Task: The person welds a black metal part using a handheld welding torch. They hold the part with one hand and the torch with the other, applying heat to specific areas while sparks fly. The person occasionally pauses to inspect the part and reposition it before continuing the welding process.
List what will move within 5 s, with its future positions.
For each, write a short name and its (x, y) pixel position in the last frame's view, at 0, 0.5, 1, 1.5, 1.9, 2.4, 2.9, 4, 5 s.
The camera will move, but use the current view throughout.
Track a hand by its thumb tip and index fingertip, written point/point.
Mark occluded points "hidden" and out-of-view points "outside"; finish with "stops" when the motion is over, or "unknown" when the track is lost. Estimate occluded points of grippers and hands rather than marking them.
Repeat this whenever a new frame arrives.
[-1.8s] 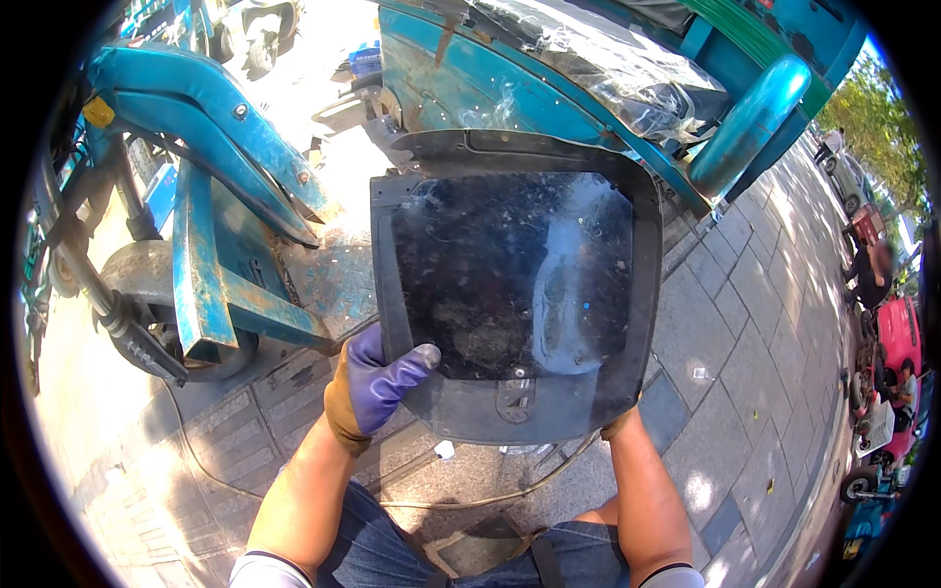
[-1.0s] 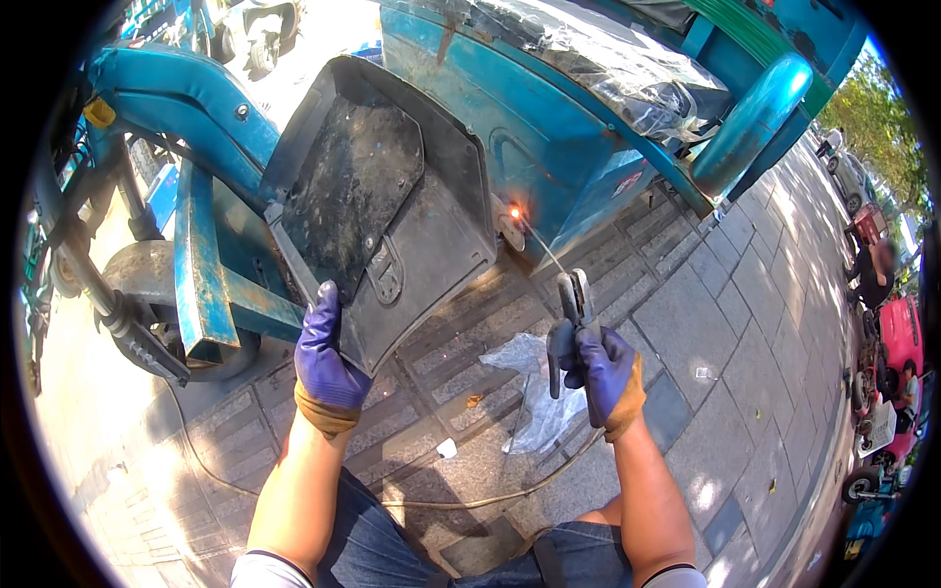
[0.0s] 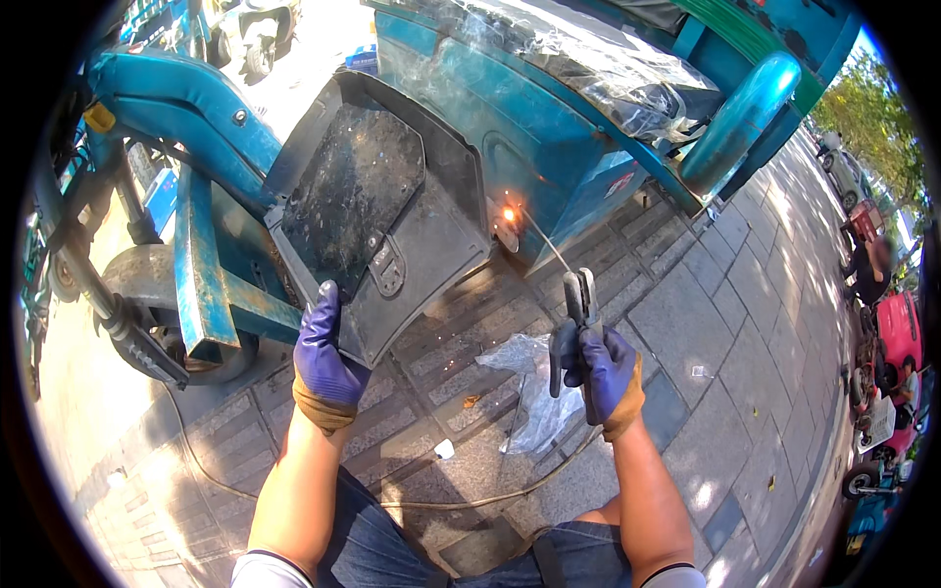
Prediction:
black welding face shield: (376, 213) (364, 209) (362, 215) (504, 292) (486, 285) (411, 242) (356, 214) (361, 203) (329, 229)
welding torch (electrode holder with rod): (581, 320) (569, 327) (541, 324) (533, 337) (527, 347) (519, 359) (530, 336) (541, 303) (473, 316)
left hand: (328, 289)/(342, 278) (311, 288)/(333, 277) (308, 305)/(328, 282) (416, 354)/(407, 359) (408, 349)/(404, 348) (350, 311)/(365, 293) (308, 294)/(327, 285) (311, 279)/(331, 273) (313, 288)/(325, 289)
right hand: (587, 330)/(570, 336) (576, 338)/(565, 346) (546, 333)/(543, 347) (566, 333)/(555, 339) (562, 341)/(548, 344) (526, 343)/(532, 339) (535, 346)/(537, 350) (541, 317)/(540, 319) (477, 337)/(493, 331)

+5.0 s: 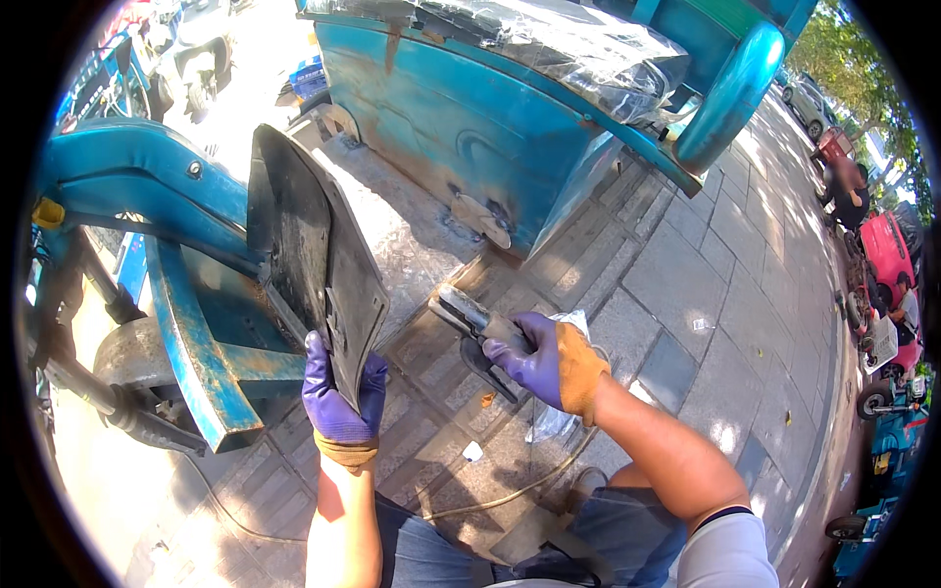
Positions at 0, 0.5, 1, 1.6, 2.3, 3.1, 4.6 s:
black welding face shield: (313, 265) (291, 276) (346, 304) (491, 309) (491, 309) (491, 309) (350, 264)
welding torch (electrode holder with rod): (482, 326) (497, 339) (592, 344) (562, 354) (563, 352) (574, 323) (539, 270)
left hand: (314, 334)/(327, 333) (304, 356)/(318, 335) (338, 346)/(330, 347) (749, 104)/(715, 62) (777, 97)/(750, 89) (367, 386)/(370, 399) (352, 354)/(356, 338)
right hand: (492, 348)/(504, 336) (522, 356)/(515, 330) (610, 354)/(607, 343) (584, 361)/(585, 347) (581, 358)/(579, 345) (597, 340)/(592, 321) (551, 287)/(545, 285)

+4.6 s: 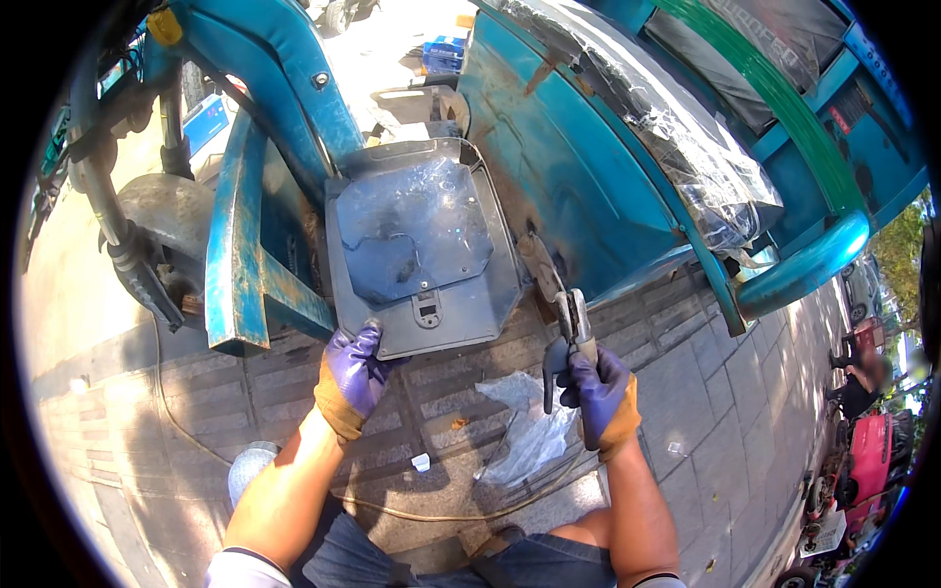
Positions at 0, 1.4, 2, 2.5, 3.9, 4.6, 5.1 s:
black welding face shield: (421, 245) (392, 219) (522, 287) (460, 257) (524, 299) (357, 211) (524, 306)
welding torch (electrode holder with rod): (573, 335) (554, 319) hidden hidden hidden (514, 317) (514, 317)
left hand: (371, 323)/(382, 311) (358, 317)/(373, 291) (413, 353)/(414, 360) (370, 324)/(386, 318) (406, 354)/(413, 350) (330, 320)/(357, 300) (403, 360)/(406, 355)
right hand: (577, 355)/(571, 350) (552, 340)/(564, 340) (554, 380)/(567, 353) (534, 380)/(542, 350) (528, 350)/(539, 328) (512, 350)/(522, 334) (539, 349)/(544, 334)

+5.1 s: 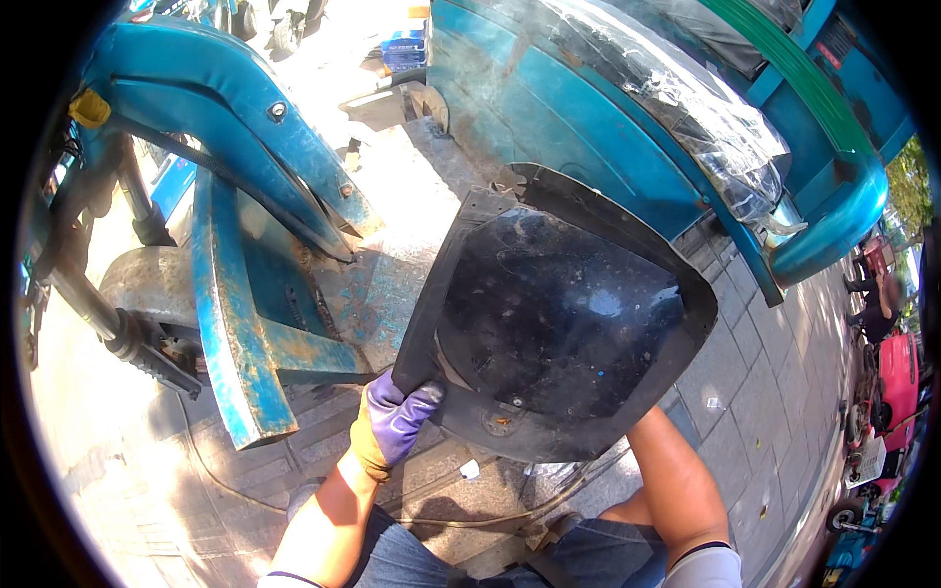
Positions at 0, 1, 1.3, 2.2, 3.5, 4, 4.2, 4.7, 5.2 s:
black welding face shield: (554, 313) (389, 254) (531, 298) (518, 295) (505, 290) (456, 271) (537, 303) (352, 255) (540, 306)
left hand: (437, 390)/(438, 381) (360, 357)/(381, 337) (420, 374)/(423, 395) (412, 375)/(423, 375) (407, 363)/(426, 374) (385, 359)/(397, 345) (427, 381)/(430, 379) (355, 360)/(375, 335) (433, 383)/(436, 385)
right hand: (571, 342)/(572, 323) (545, 352)/(548, 337) (556, 347)/(557, 328) (552, 349)/(556, 320) (550, 357)/(555, 327) (548, 346)/(551, 328) (551, 346)/(554, 319) (541, 349)/(542, 329) (545, 350)/(548, 319)

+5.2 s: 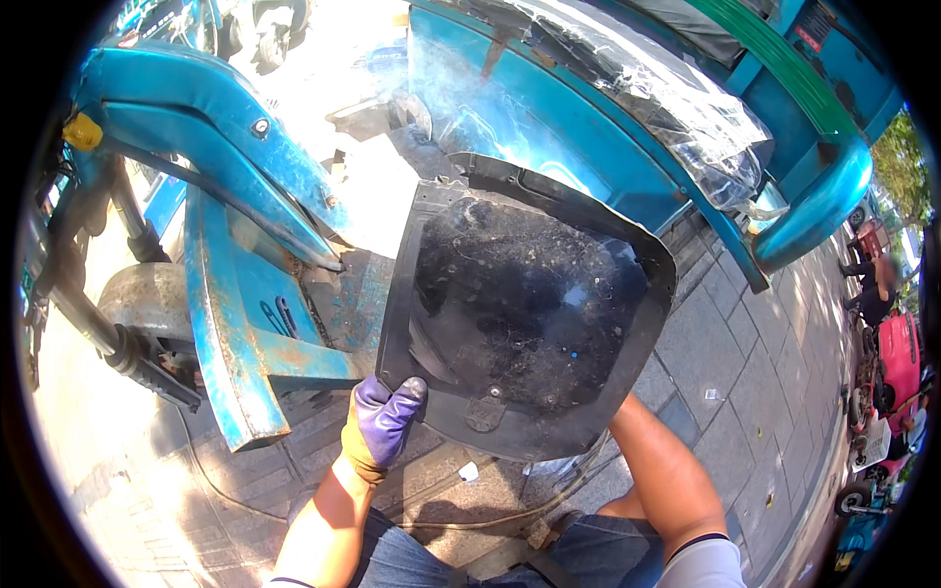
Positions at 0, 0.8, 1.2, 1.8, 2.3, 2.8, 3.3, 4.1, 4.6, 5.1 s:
black welding face shield: (525, 306) (430, 278) (523, 307) (375, 267) (370, 269) (490, 289) (362, 263) (455, 275) (407, 269) (482, 288)
welding torch (electrode holder with rod): hidden hidden hidden (512, 318) (527, 307) (525, 310) (522, 312) (532, 319) (538, 323) hidden
left hand: (423, 385)/(426, 388) (371, 371)/(387, 358) (409, 379)/(423, 382) (344, 363)/(367, 350) (343, 363)/(373, 355) (392, 377)/(404, 371) (341, 359)/(369, 365) (360, 362)/(388, 350) (359, 366)/(378, 347) (384, 376)/(398, 369)
right hand: (534, 349)/(536, 318) (532, 346)/(537, 326) (528, 356)/(532, 320) (528, 356)/(532, 320) (539, 342)/(545, 313) (531, 356)/(535, 320) (535, 345)/(544, 311) (526, 354)/(534, 324) (534, 341)/(543, 310) (545, 366)/(547, 338)

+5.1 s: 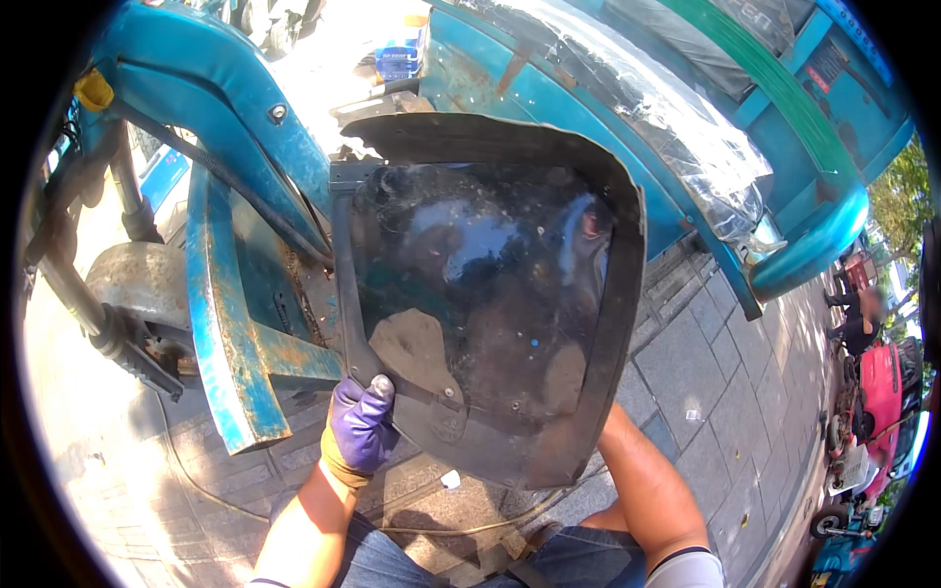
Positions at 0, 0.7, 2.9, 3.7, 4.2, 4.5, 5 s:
black welding face shield: (485, 298) (534, 317) (541, 328) (526, 314) (368, 264) (404, 272) (500, 303)
left hand: (381, 380)/(395, 373) (416, 398)/(421, 391) (414, 403)/(420, 402) (404, 395)/(412, 390) (338, 362)/(364, 350) (357, 370)/(372, 355) (388, 383)/(404, 375)

